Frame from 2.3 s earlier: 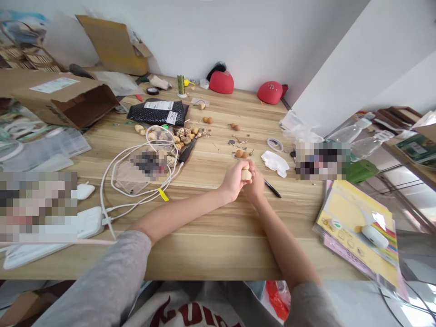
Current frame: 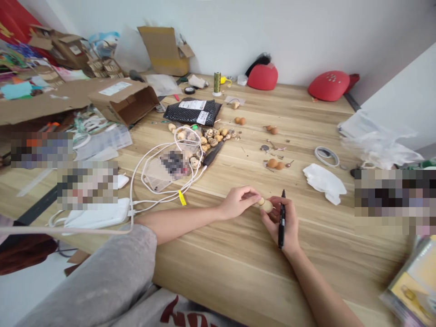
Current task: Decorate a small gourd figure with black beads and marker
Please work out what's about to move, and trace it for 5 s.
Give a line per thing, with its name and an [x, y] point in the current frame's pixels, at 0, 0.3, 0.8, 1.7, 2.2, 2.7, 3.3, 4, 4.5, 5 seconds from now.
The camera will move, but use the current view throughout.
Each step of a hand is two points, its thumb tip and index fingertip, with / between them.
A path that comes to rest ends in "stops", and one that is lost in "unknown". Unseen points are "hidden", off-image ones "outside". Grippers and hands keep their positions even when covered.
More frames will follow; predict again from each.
small pale gourd: [266, 205] [266, 203] [264, 202] [262, 200] [259, 207] stops
black marker pen: [282, 221] [284, 220] [288, 223] [293, 224] [303, 215] [302, 219] [299, 221] [305, 219] stops
left hand: [263, 199]/[261, 200] [261, 197]/[262, 197] [266, 203]/[265, 193] [267, 207]/[266, 197] [265, 212]/[264, 207] [261, 216]/[265, 205] [263, 221]/[264, 204] [262, 224]/[266, 203] [263, 226]/[267, 202] outside/[277, 301]
right hand: [260, 212]/[272, 204] [261, 211]/[274, 203] [259, 215]/[273, 205] [261, 212]/[270, 208] [287, 201]/[285, 197] [303, 208]/[289, 200] [301, 208]/[287, 202] [300, 208]/[287, 199] [303, 208]/[288, 197] [316, 212]/[298, 201]

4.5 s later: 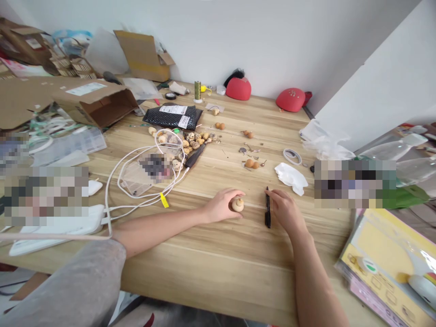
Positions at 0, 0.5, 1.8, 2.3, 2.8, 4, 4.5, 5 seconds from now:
left hand: [243, 220]/[245, 197] [250, 302]/[254, 279] [168, 171]/[164, 171] [165, 176]/[161, 178] [165, 178]/[164, 177] [206, 227]/[199, 223] [219, 248]/[216, 246] [220, 242]/[217, 242]
right hand: [275, 200]/[264, 192] [284, 202]/[270, 194] [271, 211]/[259, 216] [269, 210]/[258, 216] [267, 210]/[256, 215] [238, 231]/[229, 226] [219, 247]/[214, 245] [220, 244]/[215, 245]

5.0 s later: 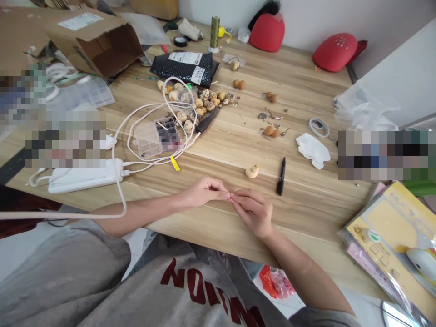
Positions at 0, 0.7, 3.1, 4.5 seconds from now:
right hand: [233, 200]/[228, 201] [237, 197]/[234, 197] [241, 193]/[240, 199] [241, 195]/[241, 201]

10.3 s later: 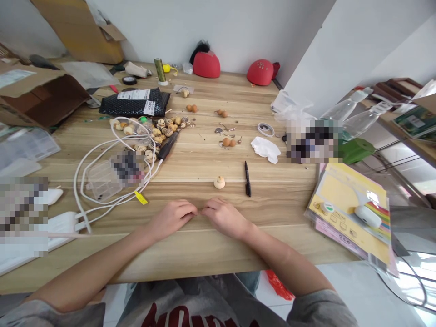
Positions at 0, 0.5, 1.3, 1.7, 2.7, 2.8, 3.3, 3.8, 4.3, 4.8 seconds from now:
left hand: [194, 213]/[196, 218] [194, 214]/[195, 222] [197, 216]/[198, 223] [195, 217]/[196, 224] [197, 221]/[194, 224] [197, 221]/[194, 225] [197, 224]/[192, 228] [199, 225]/[193, 229] [200, 225]/[193, 230] [201, 227]/[198, 230]
right hand: [206, 214]/[202, 215] [204, 214]/[204, 217] [205, 217]/[207, 220] [204, 216]/[208, 219] [204, 218]/[207, 219] [203, 218]/[207, 220] [202, 220]/[205, 222] [202, 221]/[206, 222] [204, 221]/[206, 223] [206, 222]/[209, 227]

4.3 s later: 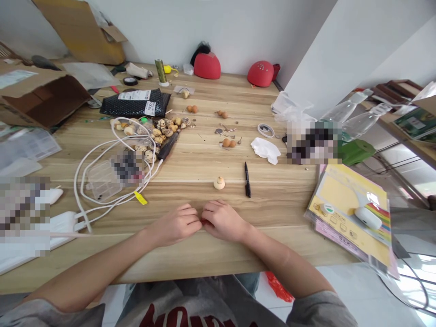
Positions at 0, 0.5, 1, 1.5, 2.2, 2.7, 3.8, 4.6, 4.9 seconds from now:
left hand: [199, 226]/[193, 230] [200, 227]/[197, 230] [198, 222]/[196, 222] [198, 222]/[196, 222] [197, 220]/[192, 225] [198, 219]/[197, 222] stops

